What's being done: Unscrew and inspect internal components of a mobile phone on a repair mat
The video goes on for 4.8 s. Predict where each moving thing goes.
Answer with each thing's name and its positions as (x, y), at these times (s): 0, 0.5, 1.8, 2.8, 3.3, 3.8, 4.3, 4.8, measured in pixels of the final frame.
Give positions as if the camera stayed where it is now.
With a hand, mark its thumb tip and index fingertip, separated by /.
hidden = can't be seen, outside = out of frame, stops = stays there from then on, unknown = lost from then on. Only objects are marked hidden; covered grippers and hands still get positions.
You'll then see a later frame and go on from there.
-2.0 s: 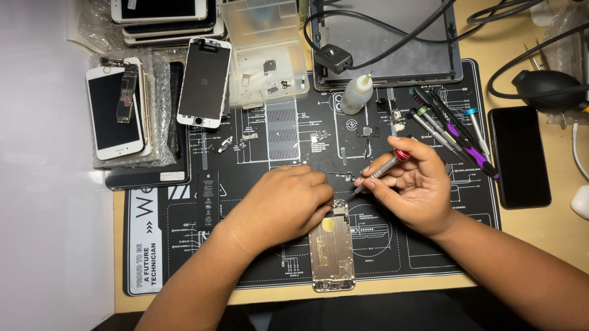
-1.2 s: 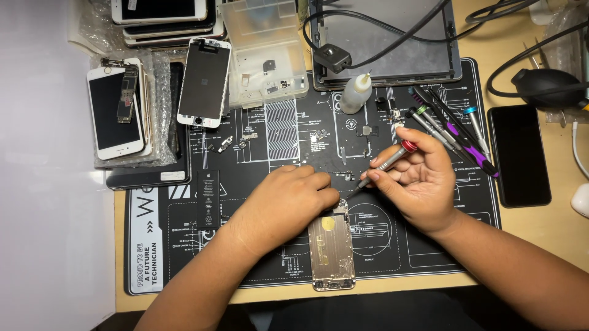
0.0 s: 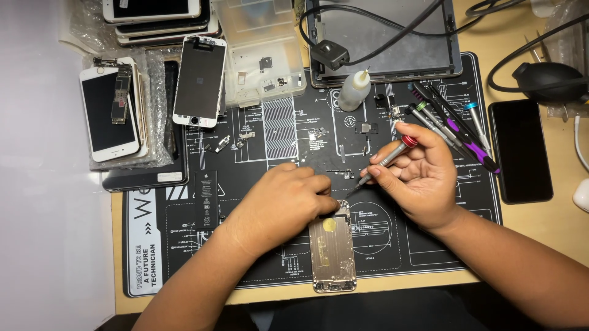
red-capped precision screwdriver: (382, 165) (382, 164) (382, 164) (377, 166) (376, 167) (400, 161) (391, 168) (388, 168)
left hand: (326, 203)/(322, 211) (329, 198)/(329, 202) (325, 203)/(316, 200) (332, 191)/(339, 185) (336, 192)/(338, 189) (328, 171)/(327, 171) (277, 70)/(271, 70) (286, 63)/(292, 58)
right hand: (374, 171)/(400, 123) (374, 170)/(399, 122) (373, 172)/(397, 124) (378, 174)/(400, 131) (374, 177)/(396, 134) (394, 172)/(430, 134) (384, 179)/(413, 143) (382, 180)/(408, 146)

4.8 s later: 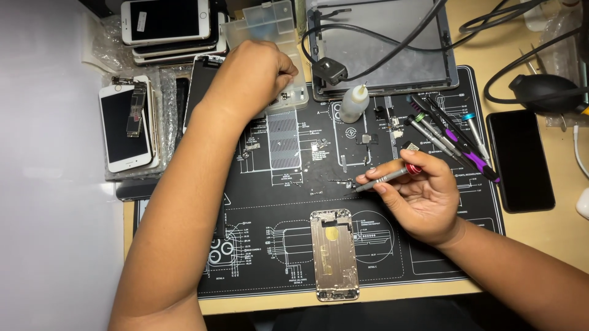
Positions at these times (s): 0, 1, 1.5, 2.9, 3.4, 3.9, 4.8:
red-capped precision screwdriver: (387, 178) (389, 181) (428, 188) hidden hidden hidden hidden
gold phone back housing: (334, 256) (334, 256) (334, 255) (370, 207) (368, 189) (368, 185) (363, 185)
left hand: (288, 80)/(294, 75) (328, 198)/(322, 194) (324, 233)/(320, 213) (353, 189)/(359, 169) (346, 179)/(350, 163) (337, 177)/(349, 161) (345, 182)/(347, 163)
right hand: (381, 189)/(404, 156) (396, 188)/(394, 175) (433, 196)/(440, 193) (384, 205)/(371, 175) (381, 178)/(378, 170) (381, 176)/(367, 166) (375, 179)/(362, 165)

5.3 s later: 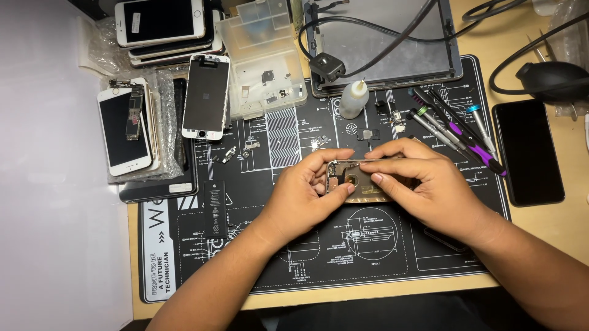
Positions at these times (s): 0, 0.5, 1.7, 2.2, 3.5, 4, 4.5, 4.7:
gold phone back housing: (367, 183) (365, 183) (371, 181) (360, 188) (350, 212) stops
left hand: (351, 188)/(353, 157) (348, 181)/(337, 170) (334, 169)/(333, 167) (329, 167)/(328, 163) (329, 183)/(330, 170) (328, 185)/(327, 176) stops
right hand: (376, 179)/(361, 166) (376, 181)/(357, 168) (390, 173)/(379, 161) (381, 195)/(380, 163) (365, 239)/(360, 188) (364, 240)/(357, 191) stops

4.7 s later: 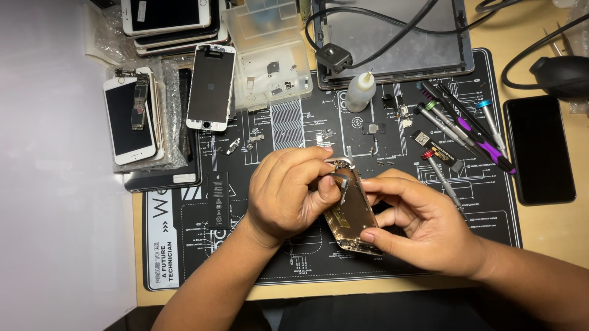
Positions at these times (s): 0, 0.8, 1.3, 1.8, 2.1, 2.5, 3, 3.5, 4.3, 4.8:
left hand: (332, 176)/(329, 168) (334, 179)/(333, 166) (336, 174)/(334, 164) (334, 185)/(332, 170) (334, 187)/(332, 172) (335, 188)/(330, 173) (334, 189)/(329, 174) (336, 185)/(329, 171) (337, 175)/(335, 161) (335, 177)/(331, 163)

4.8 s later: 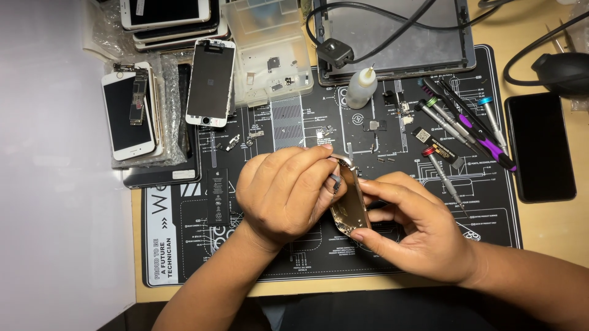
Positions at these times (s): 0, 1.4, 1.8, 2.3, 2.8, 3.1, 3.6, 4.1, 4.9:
gold phone back housing: (349, 200) (348, 205) (349, 204) (350, 198) (358, 177) (363, 176) (429, 132) (441, 126) (441, 126)
thin flex cable: (336, 181) (324, 183) (323, 183) (312, 173) (272, 125) (285, 131) (304, 152) (345, 178) hidden
left hand: (335, 174)/(331, 160) (331, 161)/(323, 166) (332, 165)/(324, 162) (324, 167)/(315, 154) (289, 131)/(287, 122) (290, 135)/(288, 130) (306, 155)/(302, 152) (347, 185)/(348, 183) (406, 196)/(399, 189)
right hand: (358, 238)/(360, 187) (361, 236)/(358, 185) (365, 236)/(361, 182) (368, 222)/(361, 171) (382, 194)/(379, 154) (388, 190)/(387, 151) (448, 153)/(459, 111) (459, 147)/(474, 104) (462, 145)/(476, 106)

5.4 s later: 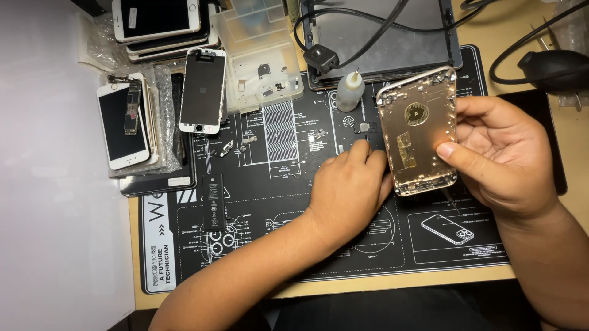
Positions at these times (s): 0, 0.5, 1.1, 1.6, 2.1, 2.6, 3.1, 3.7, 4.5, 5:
gold phone back housing: (419, 131) (393, 169) (374, 186) (375, 189) (380, 196) (407, 153) (444, 123) (438, 126) stops
left hand: (391, 174)/(374, 168) (343, 132)/(340, 128) (357, 149)/(354, 151) (353, 155)/(355, 152) (353, 159)/(348, 161) (340, 158)/(339, 156) (370, 173)/(365, 177) (365, 166)/(360, 168) (376, 172)/(355, 175) (377, 170)/(361, 176)
right hand: (444, 149)/(450, 108) (409, 170)/(396, 128) (385, 183)/(369, 147) (385, 186)/(368, 149) (386, 187)/(366, 155) (427, 153)/(415, 119) (468, 120)/(465, 84) (464, 124)/(459, 88) (462, 126)/(457, 89) (458, 126)/(453, 90)

